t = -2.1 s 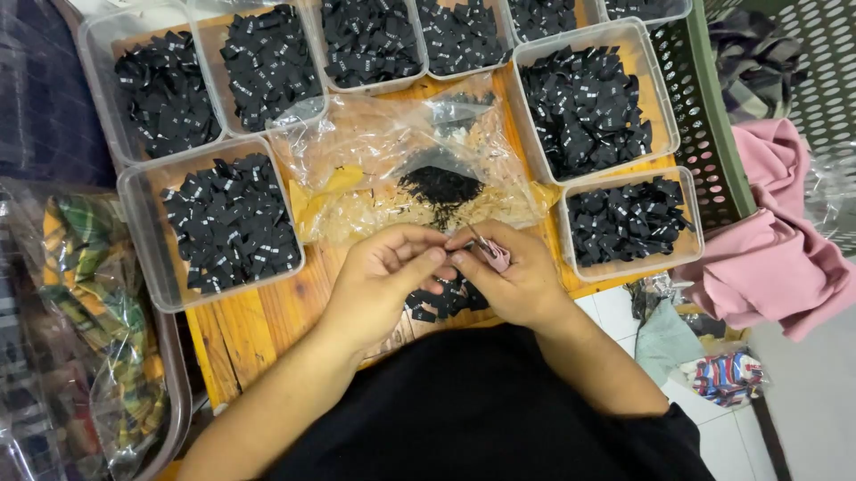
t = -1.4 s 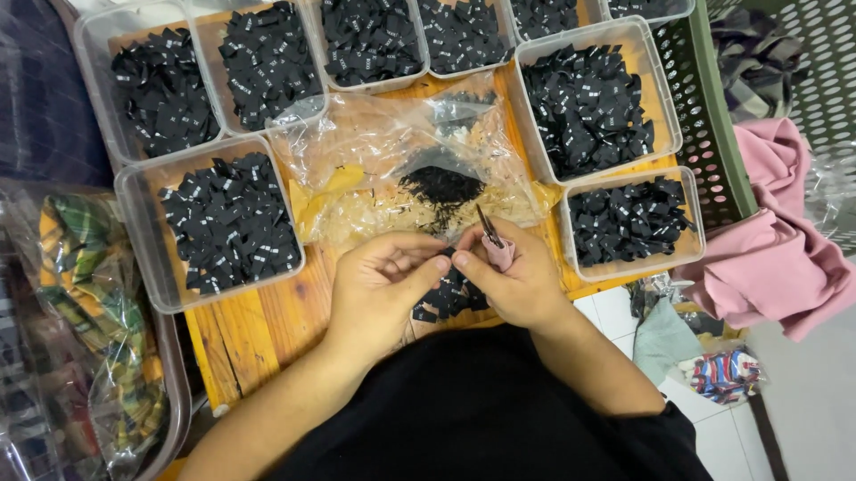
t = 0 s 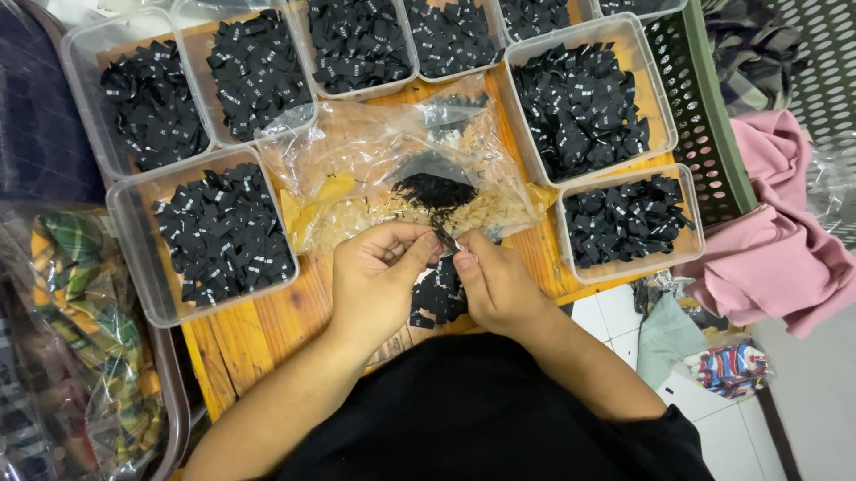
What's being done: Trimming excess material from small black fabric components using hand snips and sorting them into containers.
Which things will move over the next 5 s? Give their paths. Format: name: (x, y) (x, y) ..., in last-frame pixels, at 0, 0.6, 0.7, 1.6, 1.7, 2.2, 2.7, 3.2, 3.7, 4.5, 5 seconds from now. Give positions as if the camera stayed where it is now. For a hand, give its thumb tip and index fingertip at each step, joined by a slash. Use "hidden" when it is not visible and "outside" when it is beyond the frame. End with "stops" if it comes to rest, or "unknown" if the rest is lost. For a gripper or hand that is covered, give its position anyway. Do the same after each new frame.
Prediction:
pink-handled thread snips: (457, 249) (458, 246) (458, 245) (470, 231) (477, 228) (478, 230) (481, 233) (490, 270) (458, 294) (525, 174) (515, 175)
small black fabric label: (440, 238) (440, 235) (440, 234) (430, 223) (423, 225) (422, 221) (404, 221) (198, 220) hidden hidden hidden
left hand: (430, 237)/(435, 232) (432, 234)/(437, 228) (431, 234)/(436, 231) (418, 223)/(427, 216) (399, 219)/(423, 214) (390, 220)/(418, 209) (404, 231)/(403, 202) (194, 226)/(184, 214) (219, 219)/(206, 196) (491, 159)/(466, 152) (455, 184)/(463, 145)
right hand: (465, 251)/(454, 256) (469, 246)/(457, 257) (468, 245)/(459, 259) (481, 232)/(473, 256) (492, 227)/(479, 256) (492, 225)/(479, 256) (494, 231)/(479, 259) (463, 279)/(470, 259) (459, 299)/(454, 280) (524, 186)/(538, 169) (510, 190)/(528, 172)

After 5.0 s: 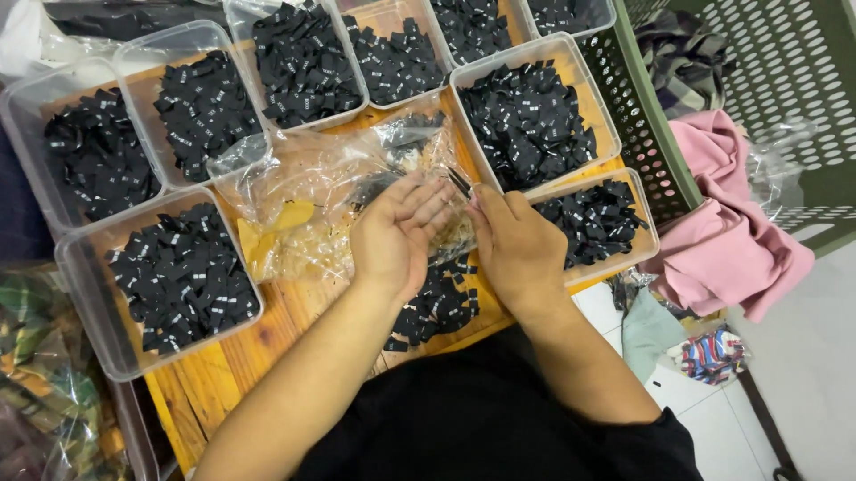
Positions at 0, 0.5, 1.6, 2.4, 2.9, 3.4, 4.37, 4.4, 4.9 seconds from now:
pink-handled thread snips: (469, 195) (461, 201) (465, 207) (440, 231) (438, 238) (453, 241) (460, 320) (460, 316) (468, 303)
left hand: (411, 209)/(418, 170) (405, 205)/(411, 165) (396, 197)/(408, 157) (395, 198)/(409, 156) (372, 184)/(410, 159) (347, 189)/(391, 151) (400, 297)/(399, 213) (400, 299)/(400, 215) (390, 330)/(413, 236)
right hand: (467, 210)/(481, 191) (463, 216)/(472, 203) (467, 221)/(477, 205) (448, 243)/(449, 224) (447, 250)/(447, 234) (453, 250)/(459, 240) (490, 331)/(448, 300) (480, 336)/(441, 301) (482, 329)/(459, 274)

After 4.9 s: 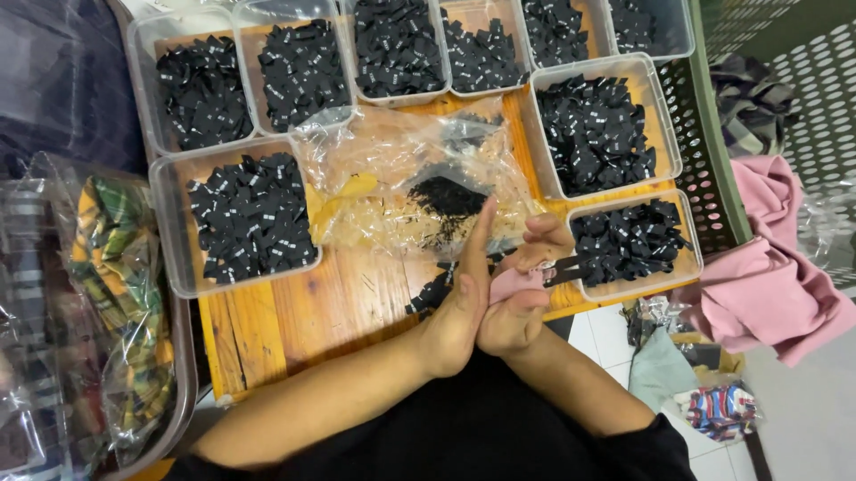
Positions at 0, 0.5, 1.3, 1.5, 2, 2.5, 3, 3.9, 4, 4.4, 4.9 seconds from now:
pink-handled thread snips: (535, 278) (597, 270) (464, 264) (458, 258) (480, 235) (456, 225) (471, 199) (527, 271) (523, 264) (526, 286) (528, 302)
left hand: (466, 285)/(488, 210) (464, 290)/(465, 230) (413, 264)/(408, 274) (416, 264)/(407, 276) (410, 262)/(406, 270) (412, 264)/(409, 270) (410, 267)/(407, 273) (422, 308)/(418, 289) (421, 304)/(417, 287) (417, 300)/(420, 296) (435, 327)/(434, 325)
right hand: (549, 301)/(526, 252) (627, 273)/(599, 261) (463, 267)/(472, 259) (454, 261)/(462, 251) (478, 238)/(486, 233) (454, 231)/(463, 221) (455, 195)/(469, 181) (544, 279)/(512, 261) (542, 273)/(516, 248) (523, 295)/(506, 296) (537, 291)/(515, 310)

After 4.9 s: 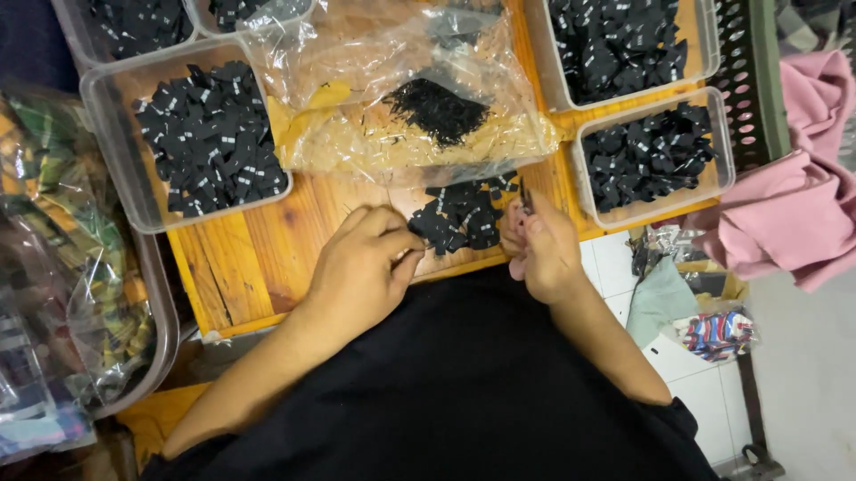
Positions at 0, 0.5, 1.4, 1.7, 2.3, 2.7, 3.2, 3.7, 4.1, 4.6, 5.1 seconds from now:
pink-handled thread snips: (524, 222) (492, 221) (495, 200) (491, 198) (494, 195) (492, 203) (497, 202) (493, 205) (497, 201) (492, 198) (489, 201)
small black fabric label: (420, 249) (441, 200) (446, 201) (444, 207) (444, 194) (443, 201) (447, 202) (442, 198) stops
left hand: (421, 252)/(421, 250) (437, 210)/(438, 195) (436, 211)/(438, 191) (435, 215)/(438, 195) (433, 207)/(431, 183) (437, 209)/(433, 182) (443, 210)/(437, 184) (439, 207)/(433, 184) (446, 212)/(437, 187) (438, 207)/(432, 181) (437, 210)/(432, 184)
right hand: (534, 209)/(510, 232) (503, 222)/(479, 235) (473, 208)/(457, 202) (454, 208)/(453, 198) (460, 203)/(457, 197) (446, 208)/(447, 189) (453, 208)/(455, 197) (451, 201)/(450, 188) (452, 201)/(454, 192) (453, 204)/(451, 200) (445, 216)/(447, 206)

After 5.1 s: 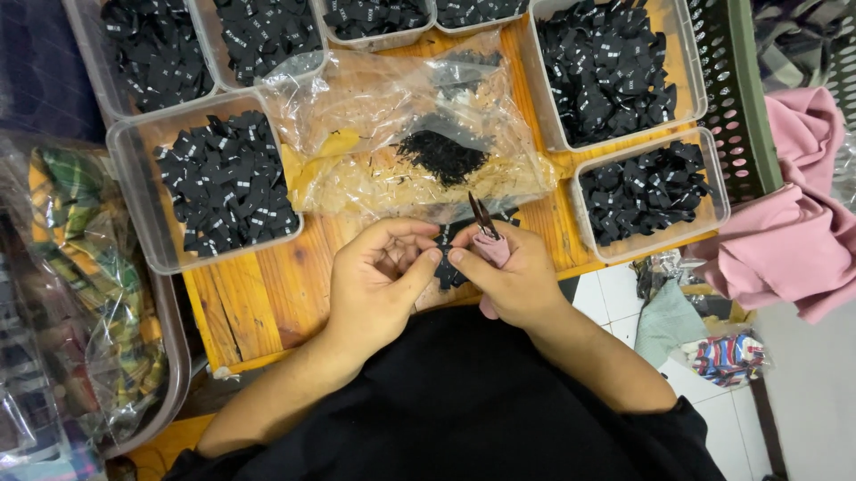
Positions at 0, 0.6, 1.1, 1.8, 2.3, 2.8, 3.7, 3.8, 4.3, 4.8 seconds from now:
pink-handled thread snips: (490, 243) (491, 241) (489, 241) (503, 242) (499, 244) (505, 243) (475, 247) (473, 248) (465, 251) (460, 246)
left hand: (440, 253)/(436, 230) (436, 249)/(437, 226) (450, 251)/(456, 227) (438, 258)/(441, 239) (442, 258)/(440, 229) (439, 257)/(440, 238) (431, 239)/(436, 228) (431, 239)/(439, 228) (433, 237)/(437, 227) (433, 231)/(437, 226)
right hand: (448, 258)/(450, 249) (457, 248)/(456, 246) (458, 258)/(456, 256) (461, 254)/(461, 240) (455, 261)/(456, 251) (460, 254)/(458, 241) (479, 247)/(458, 267) (475, 247)/(455, 261) (465, 253)/(452, 257) (468, 246)/(456, 258)

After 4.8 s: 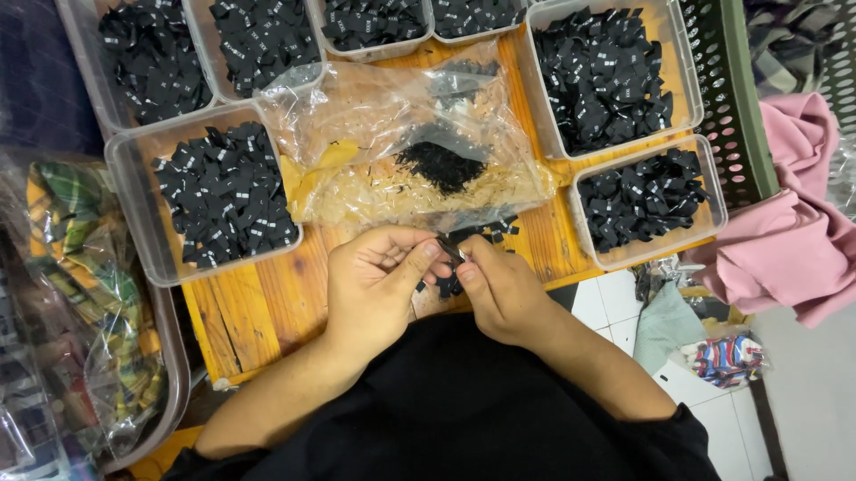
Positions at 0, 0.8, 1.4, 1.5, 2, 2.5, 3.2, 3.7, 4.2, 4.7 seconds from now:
pink-handled thread snips: (461, 257) (458, 245) (457, 236) (456, 231) (471, 222) (491, 229) (493, 245) (504, 238) (514, 239) (490, 242)
small black fabric label: (444, 242) (445, 232) (444, 223) (443, 220) (433, 209) (431, 220) (449, 235) (452, 238) (455, 234) (448, 228)
left hand: (434, 243)/(439, 237) (434, 231)/(439, 230) (433, 222)/(437, 222) (433, 219)/(437, 219) (423, 210)/(432, 200) (439, 232)/(440, 206) (439, 245)/(434, 186) (447, 255)/(436, 187) (450, 237)/(451, 224) (438, 233)/(444, 220)
right hand: (470, 256)/(457, 268) (470, 244)/(458, 268) (468, 235)/(460, 261) (465, 229)/(462, 256) (483, 215)/(472, 256) (468, 234)/(470, 231) (460, 247)/(457, 242) (460, 242)/(461, 236) (467, 240)/(466, 228) (472, 245)/(458, 241)

